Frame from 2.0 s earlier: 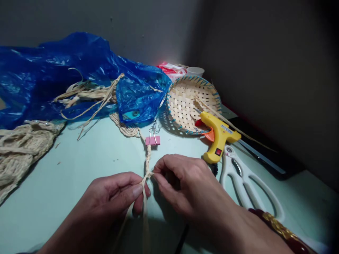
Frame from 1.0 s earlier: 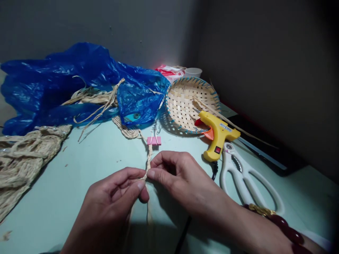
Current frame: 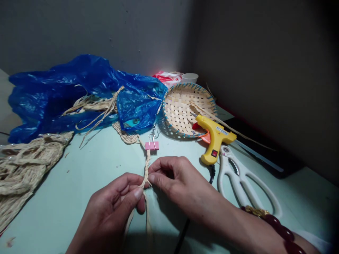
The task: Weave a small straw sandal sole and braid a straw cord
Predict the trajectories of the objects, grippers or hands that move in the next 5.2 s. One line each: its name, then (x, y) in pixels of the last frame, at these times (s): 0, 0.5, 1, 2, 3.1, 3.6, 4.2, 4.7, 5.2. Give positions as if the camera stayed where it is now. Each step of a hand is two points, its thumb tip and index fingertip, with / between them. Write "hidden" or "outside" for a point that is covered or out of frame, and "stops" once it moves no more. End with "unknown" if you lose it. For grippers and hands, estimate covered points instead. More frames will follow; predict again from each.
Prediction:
braided straw cord: (146, 178) (144, 179) (145, 181) (145, 182) (144, 190) (143, 194) (136, 194) (138, 204) (140, 206)
left hand: (147, 182)/(146, 187) (148, 183)/(143, 182) (149, 184)/(141, 177) unknown
right hand: (151, 175)/(146, 183) (156, 182)/(148, 175) (152, 181)/(150, 193) (148, 189)/(147, 202) (143, 202)/(142, 207) (148, 214)/(154, 233) (137, 201)/(146, 206) (141, 206)/(142, 222) (152, 202)/(150, 214)

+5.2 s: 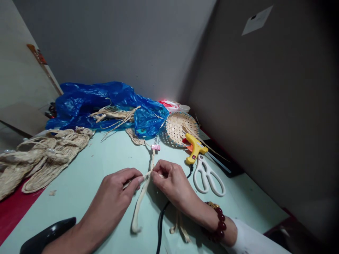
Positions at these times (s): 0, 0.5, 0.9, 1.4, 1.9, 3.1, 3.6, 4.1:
left hand: (146, 177)/(146, 187) (145, 198)/(155, 198) (150, 169)/(150, 174) (152, 177)/(148, 185) (151, 176)/(147, 188) (152, 186)/(144, 204) (156, 198)/(150, 215) (153, 175)/(150, 184)
right hand: (155, 174)/(154, 180) (150, 177)/(151, 181) (151, 174)/(153, 179) (155, 180)/(157, 190) (154, 203)/(145, 198) (156, 178)/(154, 184) (152, 177)/(152, 183) (154, 182)/(152, 191)

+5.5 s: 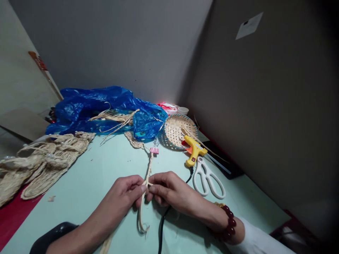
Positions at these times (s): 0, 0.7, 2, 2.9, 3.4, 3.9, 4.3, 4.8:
right hand: (147, 188)/(146, 200) (150, 187)/(147, 202) (151, 216)/(147, 214) (146, 188)/(150, 200) (150, 189)/(153, 203) (150, 190)/(145, 204) (152, 190)/(148, 206) (152, 217)/(149, 216)

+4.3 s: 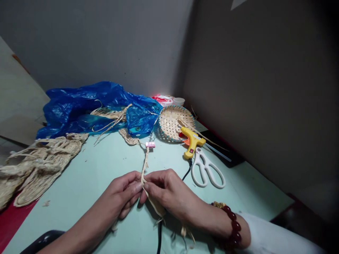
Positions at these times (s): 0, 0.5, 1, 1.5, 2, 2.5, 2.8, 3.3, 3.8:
braided straw cord: (143, 179) (142, 182) (140, 175) (132, 174) (121, 165) (120, 161) (120, 155) (118, 143) (137, 148)
left hand: (148, 180)/(147, 189) (144, 187)/(136, 200) (144, 184)/(134, 197) (129, 180)/(120, 193) (118, 169)/(110, 180) (119, 163)/(112, 173) (121, 155)/(114, 165) (122, 140)/(120, 138) (141, 144)/(140, 145)
right hand: (147, 187)/(143, 203) (148, 214)/(145, 213) (142, 184)/(146, 190) (146, 138)/(148, 143) (144, 138)/(148, 142) (145, 138)/(151, 139) stops

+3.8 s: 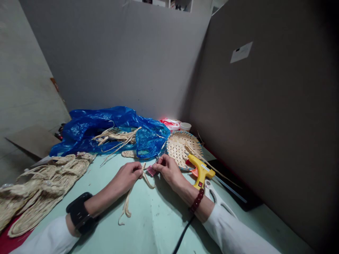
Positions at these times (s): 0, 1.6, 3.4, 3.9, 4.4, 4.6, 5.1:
braided straw cord: (143, 174) (146, 180) (154, 177) (154, 178) (159, 180) (153, 185) (153, 185)
left hand: (148, 170)/(146, 170) (152, 177)/(154, 176) unknown
right hand: (152, 163)/(157, 166) (154, 164)/(157, 166) (158, 187)/(154, 188) (159, 183)/(153, 184) (160, 189)/(160, 192) (154, 207)/(149, 203) (155, 184)/(154, 189)

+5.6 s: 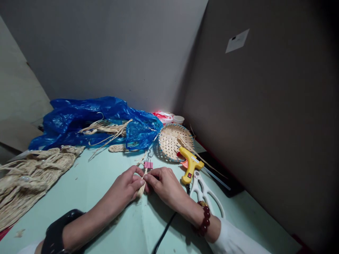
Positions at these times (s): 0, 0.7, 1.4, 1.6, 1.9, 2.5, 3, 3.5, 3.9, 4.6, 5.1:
left hand: (148, 177)/(145, 178) (150, 196)/(151, 207) (150, 178)/(145, 187) (148, 178)/(141, 184) (149, 175)/(141, 184) (150, 176)/(144, 187) (148, 179)/(142, 189) (145, 180)/(140, 195) (146, 205)/(151, 206) (148, 178)/(150, 184) (144, 185)/(139, 197)
right hand: (147, 176)/(149, 191) (147, 180)/(141, 191) (149, 181)/(145, 196) (147, 181)/(146, 197) (151, 182)/(150, 195) (140, 205)/(141, 206) (143, 180)/(143, 190) (148, 180)/(149, 192) (144, 186)/(151, 196) (144, 182)/(139, 195) (141, 189)/(142, 183)

